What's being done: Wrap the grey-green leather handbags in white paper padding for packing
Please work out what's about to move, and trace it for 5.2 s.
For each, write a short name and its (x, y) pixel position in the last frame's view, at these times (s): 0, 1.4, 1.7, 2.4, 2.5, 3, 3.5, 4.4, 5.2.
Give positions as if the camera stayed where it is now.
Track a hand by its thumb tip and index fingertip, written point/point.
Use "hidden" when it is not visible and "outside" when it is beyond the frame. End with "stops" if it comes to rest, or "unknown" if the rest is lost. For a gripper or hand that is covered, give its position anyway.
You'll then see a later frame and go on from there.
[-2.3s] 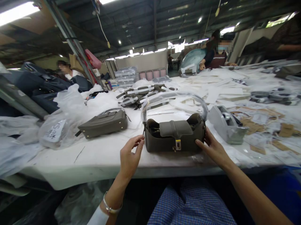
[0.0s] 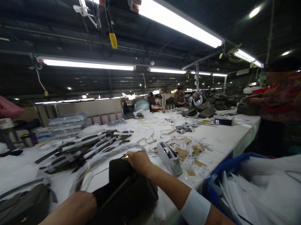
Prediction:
grey-green leather handbag with gold clasp: (126, 194) (122, 198) (118, 208) (121, 194) (120, 193) (120, 193) (119, 197) (117, 205) (110, 208)
left hand: (87, 212)/(86, 221) (92, 206)/(98, 209) (90, 208)/(100, 212) outside/(49, 210) outside/(63, 215) (81, 198)/(77, 195) outside/(116, 205) outside/(128, 206) outside/(127, 207)
right hand: (125, 157)/(127, 159) (110, 210)/(101, 204) (116, 199)/(109, 203) (145, 171)/(140, 160) (148, 176)/(149, 157) (140, 163)/(141, 155) (141, 199)/(125, 196) (135, 158)/(133, 159) (71, 192)/(74, 193)

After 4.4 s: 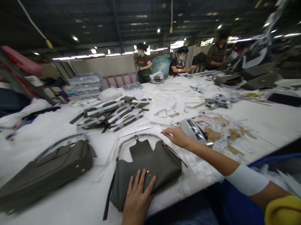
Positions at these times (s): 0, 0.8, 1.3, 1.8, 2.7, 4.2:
grey-green leather handbag with gold clasp: (146, 172) (140, 171) (142, 173) (148, 177) (146, 169) (148, 168)
thin white wrapping sheet: hidden (101, 163) (101, 144) (138, 157) (144, 174) (148, 172)
left hand: (155, 191)/(156, 176) (153, 186)/(155, 177) (148, 187)/(155, 177) (153, 192)/(154, 177) (153, 193)/(153, 178) (148, 177)/(146, 163)
right hand: (162, 136)/(159, 136) (106, 152)/(109, 152) (120, 126)/(120, 129) (157, 156)/(160, 155) (162, 187)/(151, 180) (157, 179)/(148, 169)

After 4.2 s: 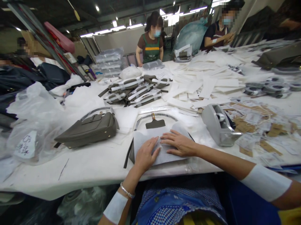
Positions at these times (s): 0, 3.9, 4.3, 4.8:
left hand: (159, 150)/(159, 139) (162, 157)/(163, 140) (164, 157)/(163, 141) (161, 155)/(160, 145)
right hand: (168, 153)/(160, 144) (162, 133)/(165, 131) (153, 118)/(152, 116) (165, 142)/(157, 145)

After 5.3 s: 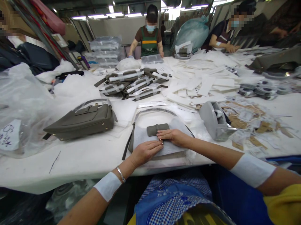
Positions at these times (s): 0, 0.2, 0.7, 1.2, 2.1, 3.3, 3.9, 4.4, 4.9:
thin white wrapping sheet: (161, 144) (160, 145) (159, 145) (158, 143) (161, 139) (157, 142) (160, 145) (159, 141) (153, 140)
folded white padding strip: hidden hidden hidden hidden hidden (153, 139) (159, 143) (162, 138) (156, 135)
left hand: (157, 150)/(164, 147) (158, 151)/(164, 148) (160, 156)/(165, 147) (160, 156)/(165, 146) (159, 152)/(165, 145) (159, 155)/(164, 147) (169, 153)/(165, 135) (164, 151)/(167, 139) (160, 148)/(161, 135)
right hand: (166, 138)/(157, 140) (163, 139)/(157, 141) (160, 140)/(160, 140) (166, 139)/(164, 137) unknown

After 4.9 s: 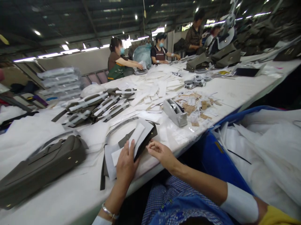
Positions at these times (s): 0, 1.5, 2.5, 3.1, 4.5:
grey-green leather handbag with gold clasp: (132, 149) (128, 144) (127, 145) (129, 149) (131, 155)
thin white wrapping sheet: (128, 150) (120, 148) (119, 146) (127, 152) (130, 159)
folded white padding strip: (129, 144) (120, 145) (120, 143) (128, 148) (130, 154)
left hand: (138, 155)/(133, 141) (125, 153)/(121, 141) (125, 155)/(122, 140) (128, 159)/(133, 146) (143, 161)/(141, 147)
right hand: (148, 151)/(149, 150) (168, 120)/(168, 121) (140, 143)/(138, 142) (153, 145)/(140, 139) (132, 133)/(134, 129)

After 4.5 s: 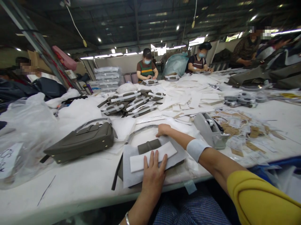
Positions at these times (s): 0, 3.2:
grey-green leather handbag with gold clasp: (151, 157) (159, 149)
thin white wrapping sheet: (151, 162) (160, 150)
right hand: (156, 137)/(158, 133) outside

